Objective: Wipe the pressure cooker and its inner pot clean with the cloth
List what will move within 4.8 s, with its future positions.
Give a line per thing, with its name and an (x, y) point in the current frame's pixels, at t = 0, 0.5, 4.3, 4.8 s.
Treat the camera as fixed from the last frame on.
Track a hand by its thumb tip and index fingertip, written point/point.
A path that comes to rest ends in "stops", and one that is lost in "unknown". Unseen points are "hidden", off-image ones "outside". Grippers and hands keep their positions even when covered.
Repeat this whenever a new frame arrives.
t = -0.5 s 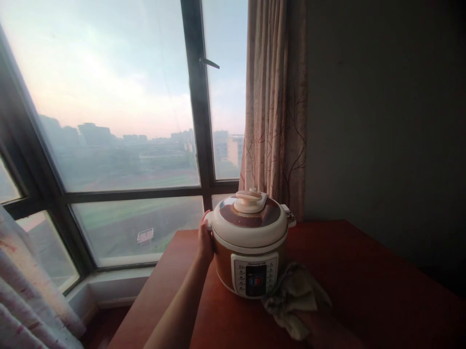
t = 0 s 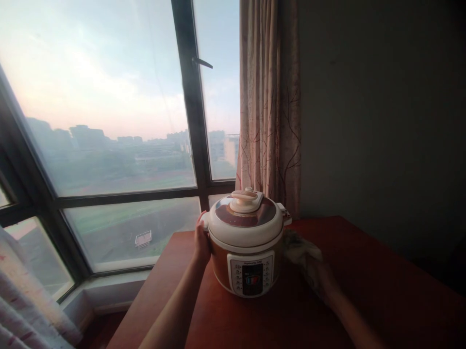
patterned beige cloth: (300, 252) (278, 297) (198, 255) (209, 268)
left hand: (202, 220)/(206, 212) (202, 220)/(206, 212) (210, 250)/(210, 246) unknown
right hand: (303, 256)/(297, 252) (278, 289)/(277, 278) (280, 199)/(274, 209) (279, 200)/(273, 208)

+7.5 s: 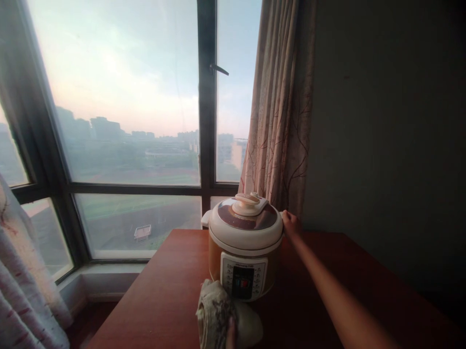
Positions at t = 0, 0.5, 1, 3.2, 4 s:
patterned beige cloth: hidden hidden (234, 323) (212, 252) (210, 287)

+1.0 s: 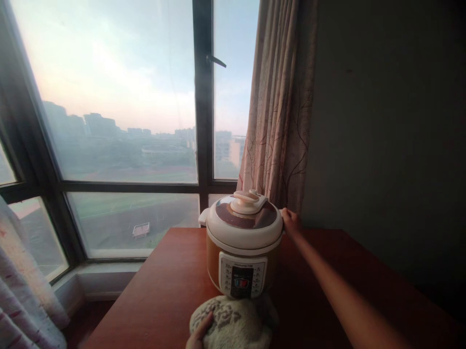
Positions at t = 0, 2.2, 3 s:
patterned beige cloth: (233, 323) (210, 251) (209, 287)
left hand: (216, 312)/(220, 303) (227, 269)/(220, 251) (223, 289)/(220, 279)

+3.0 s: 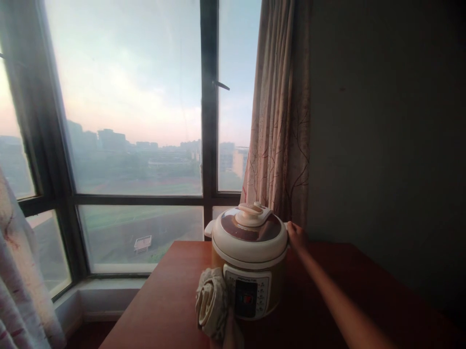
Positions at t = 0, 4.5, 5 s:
patterned beige cloth: (213, 303) hidden (210, 294)

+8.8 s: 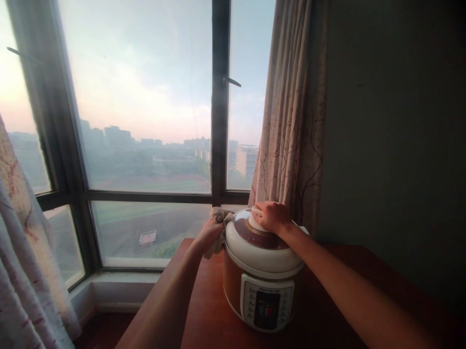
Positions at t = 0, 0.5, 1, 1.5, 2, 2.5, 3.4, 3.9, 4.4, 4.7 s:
patterned beige cloth: (218, 226) (217, 227) (217, 225) (218, 225) (218, 227) (218, 225) (219, 225) (207, 203) (238, 216) (238, 215)
pressure cooker lid: (264, 238) (263, 235) (266, 224) (290, 232) (344, 259) (371, 315) (357, 315) (356, 320) stops
left hand: (228, 223)/(230, 221) (231, 222)/(229, 222) (228, 223)/(228, 224) (229, 224)/(229, 223) (230, 224)/(230, 222) (230, 223)/(229, 222) (227, 225)/(228, 223) (213, 203)/(209, 202) (232, 228)/(234, 219) (231, 226)/(236, 218)
right hand: (253, 212)/(257, 213) (253, 211)/(257, 211) (256, 201)/(259, 201) (279, 205)/(284, 206) (333, 224)/(334, 218) (359, 276)/(358, 271) (339, 282)/(338, 273) (316, 233)/(308, 229) (291, 232)/(294, 229) (293, 236)/(292, 236)

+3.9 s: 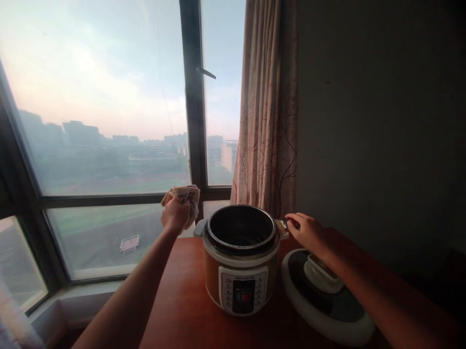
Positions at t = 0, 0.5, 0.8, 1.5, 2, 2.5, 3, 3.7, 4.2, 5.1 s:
patterned beige cloth: (184, 202) (217, 212) (217, 211) (222, 199) (222, 196) (218, 181) (206, 173) (190, 251) (203, 275) (209, 256)
dark inner pot: (242, 228) (243, 228) (242, 227) (241, 210) (240, 206) (241, 196) (239, 194) (244, 284) (245, 309) (237, 308)
left hand: (191, 201)/(187, 201) (211, 224)/(214, 216) (211, 223)/(215, 215) (217, 207)/(221, 200) (218, 204)/(222, 196) (218, 190)/(218, 185) (210, 184)/(209, 179) (197, 268)/(192, 253) (203, 290)/(204, 278) (208, 266)/(212, 252)
right hand: (290, 221)/(283, 218) (268, 223)/(272, 220) (271, 226)/(270, 226) (261, 210)/(265, 208) (260, 206)/(264, 204) (260, 188)/(263, 187) (272, 188)/(270, 179) (291, 258)/(288, 238) (284, 289)/(282, 271) (281, 286)/(278, 276)

